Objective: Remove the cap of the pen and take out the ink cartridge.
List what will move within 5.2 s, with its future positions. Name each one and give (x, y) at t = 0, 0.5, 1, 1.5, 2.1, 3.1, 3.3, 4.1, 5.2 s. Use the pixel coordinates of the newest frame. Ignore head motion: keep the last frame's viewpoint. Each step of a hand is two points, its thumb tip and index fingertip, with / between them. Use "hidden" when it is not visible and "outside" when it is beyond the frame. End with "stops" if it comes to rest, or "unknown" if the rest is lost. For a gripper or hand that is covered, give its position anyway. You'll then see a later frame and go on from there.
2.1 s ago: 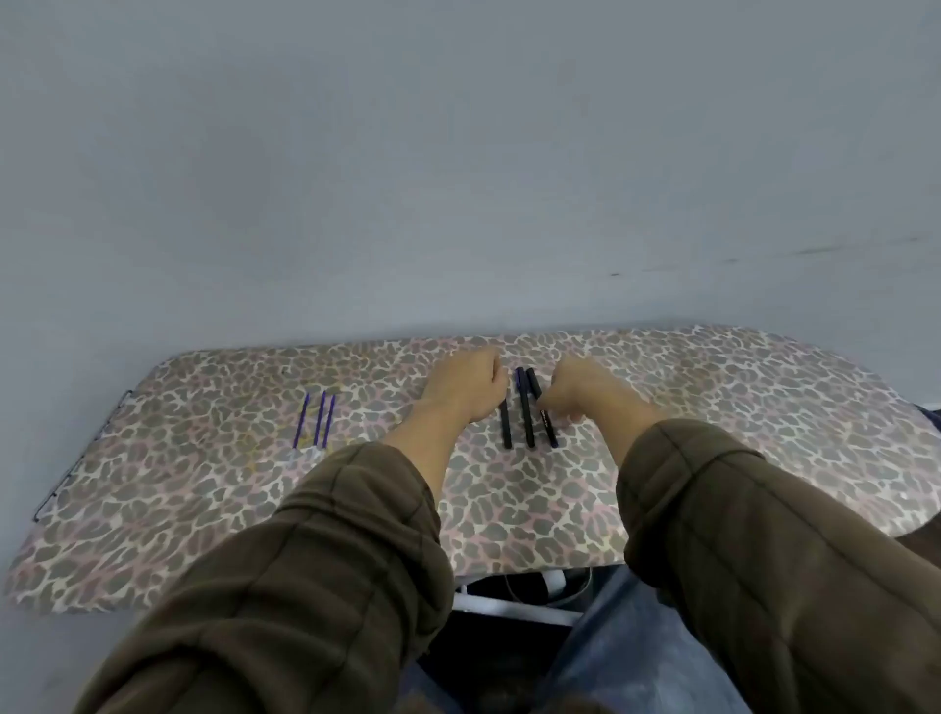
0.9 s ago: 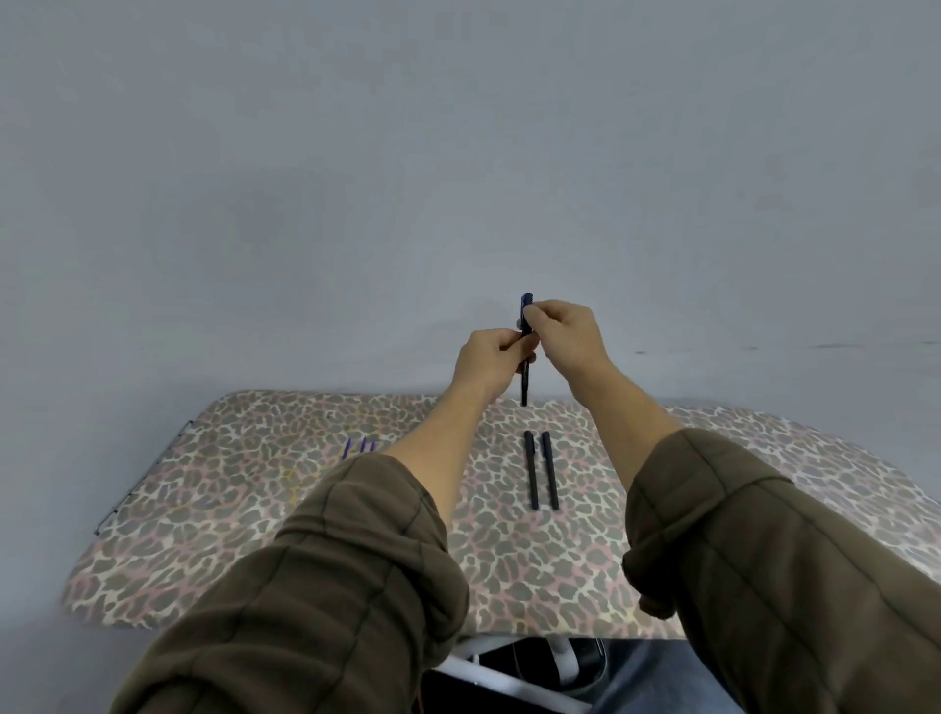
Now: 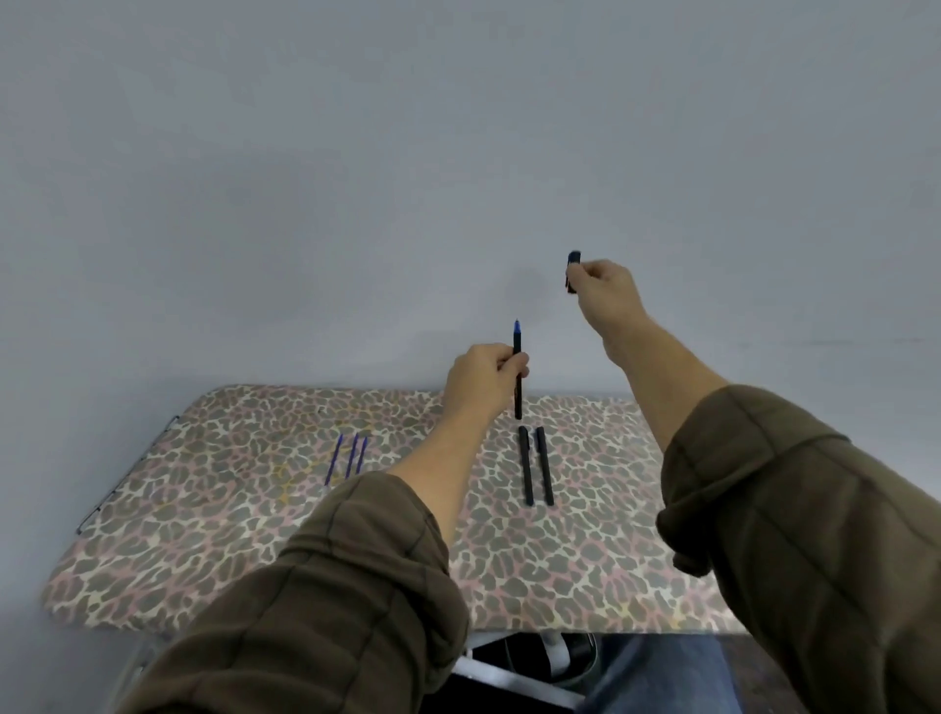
black pen barrel: (518, 386) (555, 392) (567, 398) (558, 386) (536, 345) stops
black pen cap: (573, 271) (610, 428) (614, 448) stops
blue and black pen tip section: (518, 336) (555, 345) (570, 353) (563, 336) (549, 294) (547, 287) stops
left hand: (521, 353)/(527, 370) (559, 363)/(562, 377) (573, 371)/(576, 384) (565, 355)/(565, 371) (544, 334)/(546, 344) (546, 328)/(554, 341) (546, 325)/(556, 337) stops
right hand: (574, 275)/(567, 289) (609, 428)/(629, 433) (613, 443)/(637, 447) (563, 335)/(563, 345) (545, 292)/(549, 301) (548, 286)/(574, 246) (545, 284)/(575, 246) (552, 282)/(577, 244) (551, 284)/(560, 253)

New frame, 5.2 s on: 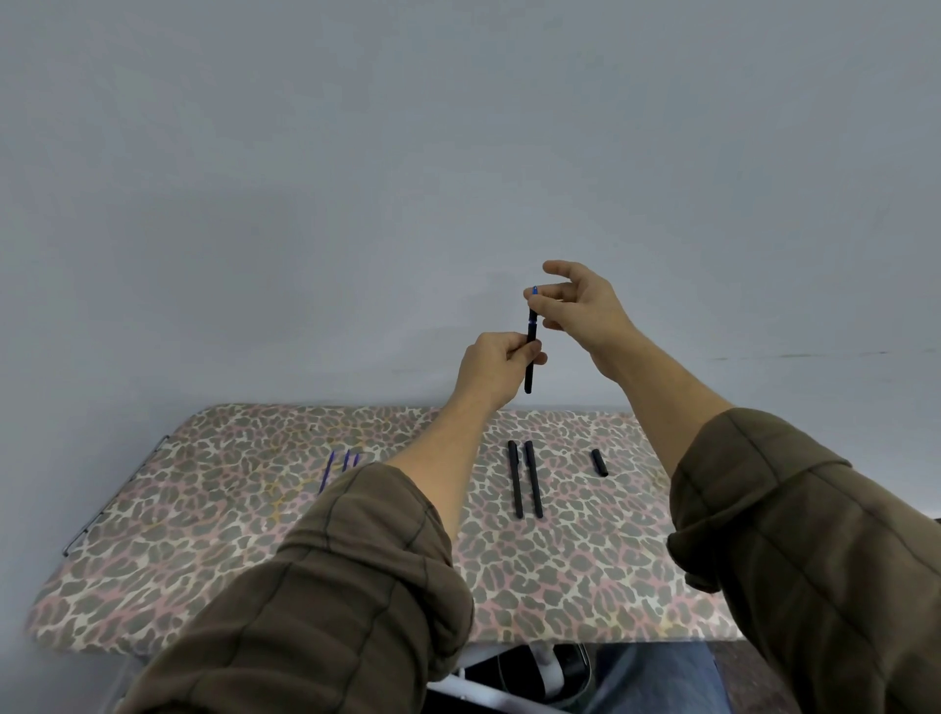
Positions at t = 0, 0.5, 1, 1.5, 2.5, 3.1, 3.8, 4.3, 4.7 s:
black pen barrel: (529, 359) (531, 365) (529, 367) (530, 377) (523, 402) (519, 399) (550, 368) (560, 371) (563, 376)
blue and black pen tip section: (534, 302) (540, 295) (564, 259) (587, 385) (586, 465) stops
blue ink cartridge: hidden hidden (538, 315) (535, 329) (526, 362) (521, 359) (555, 320) (571, 302) (621, 296)
left hand: (532, 340)/(541, 350) (535, 345)/(529, 318) (531, 349)/(530, 321) (530, 359)/(529, 331) (522, 389)/(518, 364) (519, 386)/(516, 361) (551, 349)/(552, 320) (564, 355)/(560, 345) (567, 359)/(561, 363)
right hand: (535, 304)/(543, 275) (552, 296)/(550, 269) (571, 263)/(573, 245) (589, 380)/(586, 374) (592, 467)/(593, 459) (575, 431)/(591, 435) (563, 328)/(565, 335) (580, 294)/(576, 299) (635, 283)/(626, 291)

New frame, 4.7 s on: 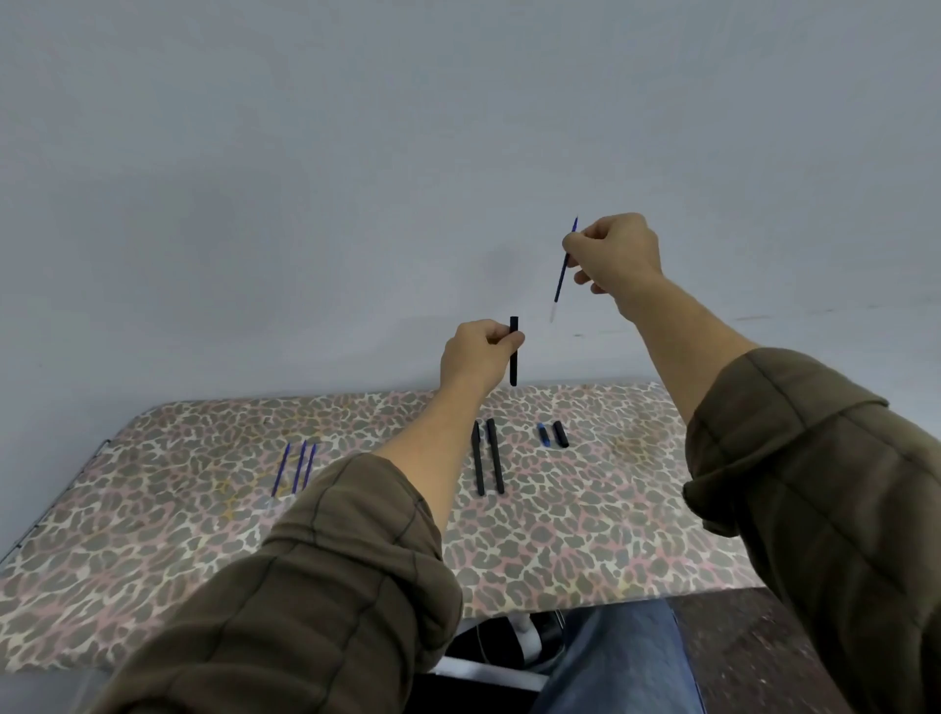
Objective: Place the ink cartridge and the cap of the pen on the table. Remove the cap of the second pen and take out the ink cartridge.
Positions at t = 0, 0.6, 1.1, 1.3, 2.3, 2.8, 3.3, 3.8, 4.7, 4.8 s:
black pen barrel: (513, 350) (523, 414) (527, 437) stops
blue ink cartridge: (565, 265) (589, 395) (582, 430) (582, 438) stops
black pen barrel: (497, 468) (497, 468) (497, 468) (497, 468) (497, 468) (497, 468) (499, 468) (488, 402) (482, 316) (478, 316)
black pen cap: (491, 431) (491, 431) (491, 431) (491, 431) (491, 431) (491, 431) (488, 397) (483, 356) (484, 245) (481, 245)
left hand: (517, 333)/(512, 337) (524, 401)/(506, 406) (508, 414)/(507, 419) (510, 420)/(508, 422) (507, 399)/(498, 405) (443, 397)/(447, 405) (431, 405)/(434, 413) (463, 377)/(466, 387) (489, 272)/(489, 299) (485, 271)/(487, 299)
right hand: (580, 251)/(572, 260) (587, 380)/(595, 388) (588, 417)/(592, 421) (589, 424)/(590, 428) (582, 400)/(584, 408) (515, 417)/(511, 422) (501, 432)/(500, 433) (491, 374)/(496, 381) (482, 264)/(484, 273) (481, 264)/(481, 273)

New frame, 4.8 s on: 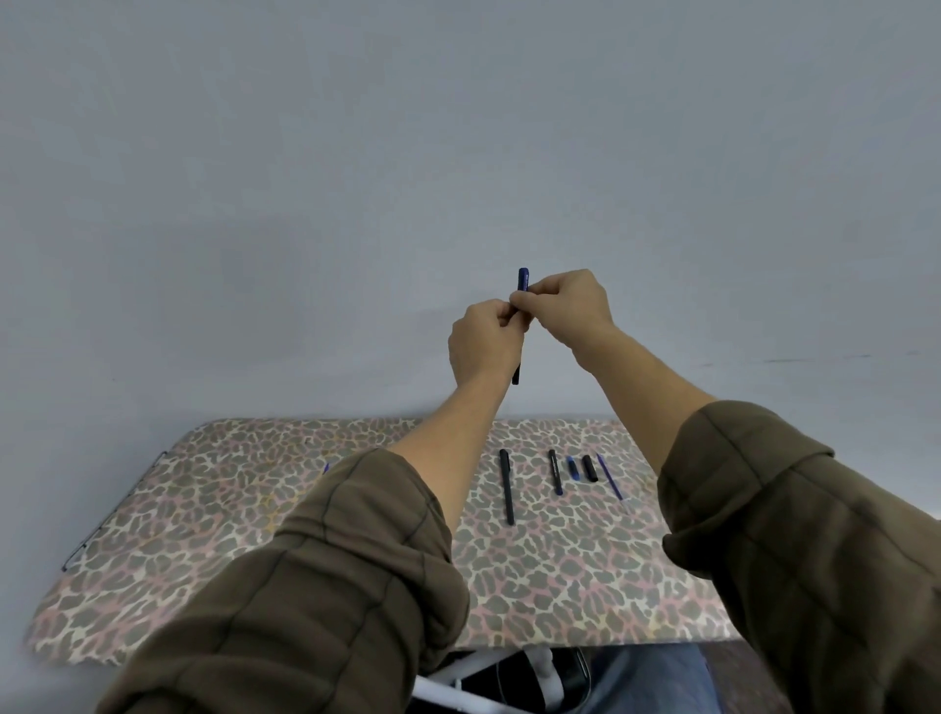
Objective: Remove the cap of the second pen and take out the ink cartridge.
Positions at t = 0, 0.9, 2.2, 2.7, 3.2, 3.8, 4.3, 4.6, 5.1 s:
black pen barrel: (518, 350) (509, 389) (540, 452) (541, 458) (551, 448) (544, 397) (548, 385) (548, 380) (555, 377)
black pen cap: (522, 286) (566, 274) (604, 502) (612, 511) stops
blue and black pen tip section: hidden (511, 335) (546, 402) (547, 409) (557, 399) (554, 342) (560, 330) stops
left hand: (525, 309)/(525, 335) (512, 350)/(521, 363) (547, 415)/(551, 429) (548, 422)/(550, 436) (558, 412)/(561, 426) (562, 362)/(557, 378) (561, 353)/(571, 364) (559, 347)/(567, 357) (561, 342)/(573, 356)
right hand: (521, 302)/(521, 310) (570, 290)/(561, 301) (594, 513)/(616, 507) (597, 518)/(629, 511) (598, 459)/(625, 473) (552, 351)/(559, 364) (559, 337)/(563, 350) (552, 326)/(559, 347) (555, 314)/(547, 321)

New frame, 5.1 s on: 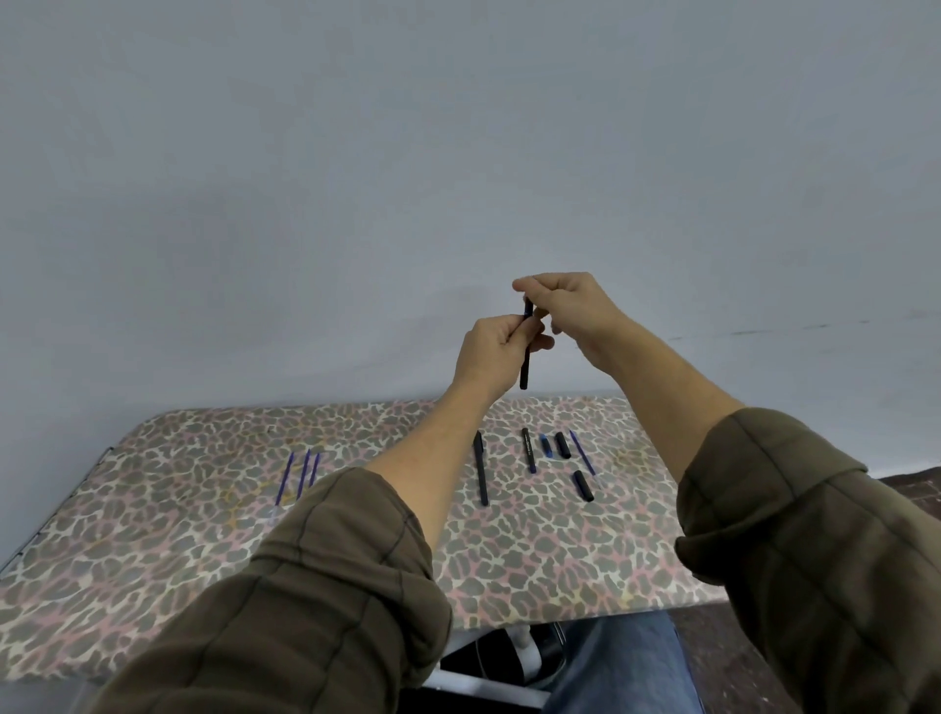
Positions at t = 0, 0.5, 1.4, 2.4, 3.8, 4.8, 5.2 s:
black pen barrel: (525, 355) (515, 352) (514, 354) (509, 353) (513, 361) (501, 386) (499, 397)
blue and black pen tip section: (528, 300) (524, 296) (518, 300) (512, 300) (518, 286) (563, 454) (561, 483)
blue ink cartridge: hidden hidden hidden hidden (516, 312) (505, 332) (503, 345)
left hand: (531, 318)/(543, 332) (525, 319)/(520, 330) (513, 323)/(524, 332) (509, 323)/(521, 328) (509, 328)/(515, 311) (497, 357)/(504, 344) (496, 368)/(501, 355)
right hand: (525, 289)/(516, 296) (528, 296)/(533, 269) (520, 297)/(545, 253) (515, 296)/(559, 242) (529, 279)/(533, 249) (569, 438)/(570, 439) (560, 468)/(573, 459)

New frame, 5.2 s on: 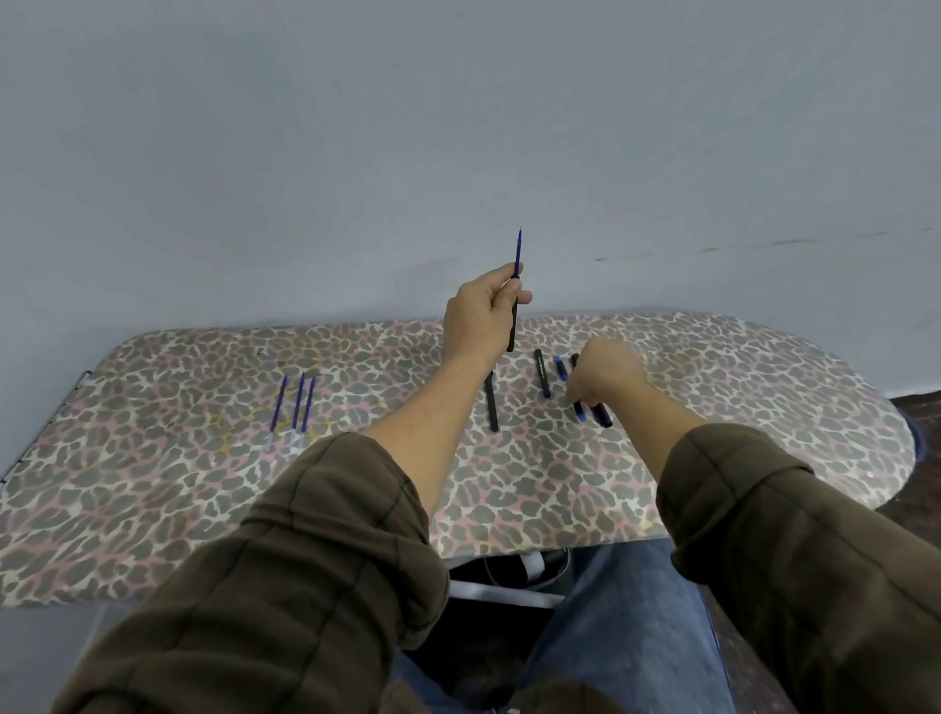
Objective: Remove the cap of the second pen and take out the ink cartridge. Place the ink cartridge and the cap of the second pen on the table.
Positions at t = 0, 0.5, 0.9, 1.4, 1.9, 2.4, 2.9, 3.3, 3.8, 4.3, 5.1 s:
black pen barrel: (513, 315) (515, 321) (521, 314) (547, 286) (546, 312) (545, 402) (553, 428) stops
blue ink cartridge: (519, 253) (518, 262) (526, 250) (558, 213) (625, 137) (642, 366) (636, 433) (636, 438) (639, 442) (638, 441) hidden
left hand: (511, 280)/(516, 266) (511, 287)/(516, 273) (518, 278)/(524, 264) (545, 242)/(561, 223) (550, 270)/(556, 280) (533, 368)/(521, 380) (551, 398)/(534, 405) (554, 399)/(532, 402) (549, 406)/(532, 405) (555, 405)/(536, 408) (448, 327)/(452, 341)
right hand: (576, 392)/(591, 382) (582, 417)/(588, 399) (568, 291)/(582, 304) (569, 225)/(566, 231) (649, 125)/(635, 130) (638, 353)/(653, 362) (622, 416)/(637, 415) (622, 424)/(641, 416) (631, 429)/(639, 422) (630, 427)/(640, 421) (523, 348)/(524, 359)

